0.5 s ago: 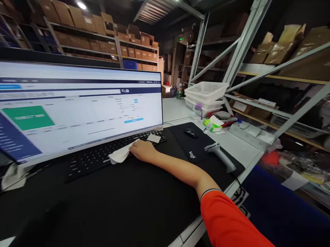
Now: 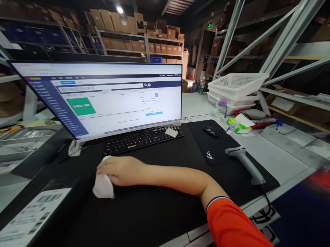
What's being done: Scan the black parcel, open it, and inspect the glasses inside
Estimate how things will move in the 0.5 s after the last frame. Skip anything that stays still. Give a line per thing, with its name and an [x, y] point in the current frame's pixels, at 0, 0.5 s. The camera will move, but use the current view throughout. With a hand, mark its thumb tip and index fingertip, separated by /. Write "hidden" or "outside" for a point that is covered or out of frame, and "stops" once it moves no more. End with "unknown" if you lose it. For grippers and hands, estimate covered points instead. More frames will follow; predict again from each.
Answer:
white paper tissue: [104, 183] [147, 144]
right hand: [108, 171]/[99, 175] [167, 136]/[164, 132]

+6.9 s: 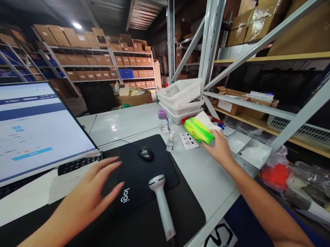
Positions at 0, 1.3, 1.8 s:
green tissue pack: [199, 129] [203, 172] [203, 172]
white printed card: [189, 141] [202, 128] [228, 123]
small clear spray bottle: [170, 142] [173, 131] hidden
left hand: [115, 187]/[119, 164] [175, 132]/[174, 125] [176, 139]/[183, 135]
right hand: [202, 141]/[207, 131] [211, 134]/[208, 124] [224, 124]/[224, 126]

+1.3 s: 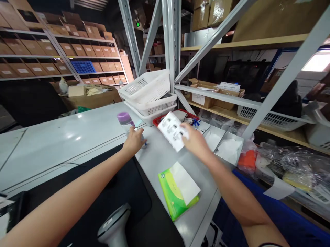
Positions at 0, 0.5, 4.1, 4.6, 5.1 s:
white printed card: [173, 131] [201, 120] hidden hidden hidden
small clear spray bottle: [141, 139] hidden hidden hidden [65, 200]
left hand: [145, 139]/[142, 131] [143, 151]/[151, 145] unknown
right hand: [184, 137]/[180, 126] [198, 122]/[199, 124] unknown

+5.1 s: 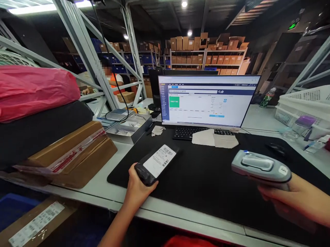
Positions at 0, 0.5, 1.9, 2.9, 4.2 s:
black parcel with white label: [157, 163] [174, 168] [157, 163] [151, 160] [151, 160]
gray barcode scanner: [264, 175] [231, 180] [229, 185] [221, 177] [213, 190]
left hand: [155, 179]/[139, 163] [162, 186]/[159, 177] [159, 180]/[138, 167] [155, 174]/[127, 164] [138, 174]/[131, 167]
right hand: [256, 183]/[260, 185] [232, 196]/[232, 196] [218, 196]/[220, 198] [213, 189]/[216, 192] [207, 214]/[210, 213]

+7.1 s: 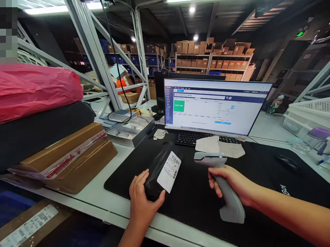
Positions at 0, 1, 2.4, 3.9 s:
black parcel with white label: [164, 172] [150, 169] [163, 157] [163, 157]
gray barcode scanner: [219, 178] [214, 194] hidden [229, 181]
white paper tissue: [207, 144] [207, 144] [211, 145] [215, 156]
off-white paper wipe: [232, 150] [232, 150] [232, 150] [240, 148]
left hand: [160, 187]/[149, 173] [143, 176]/[131, 172] [202, 151]/[197, 148] [231, 151]/[231, 142]
right hand: [208, 170]/[211, 177] [224, 214]/[222, 213] unknown

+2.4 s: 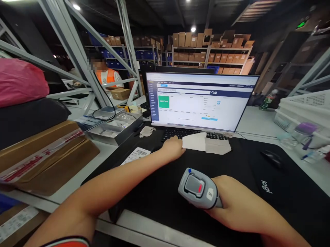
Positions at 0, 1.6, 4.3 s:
white paper tissue: [194, 142] [200, 153] [236, 168]
off-white paper wipe: [218, 146] [225, 145] [255, 159]
white plastic basket: [309, 110] [309, 110] [255, 120]
left hand: [183, 149]/[179, 146] [216, 148]/[217, 138] [244, 151]/[245, 152]

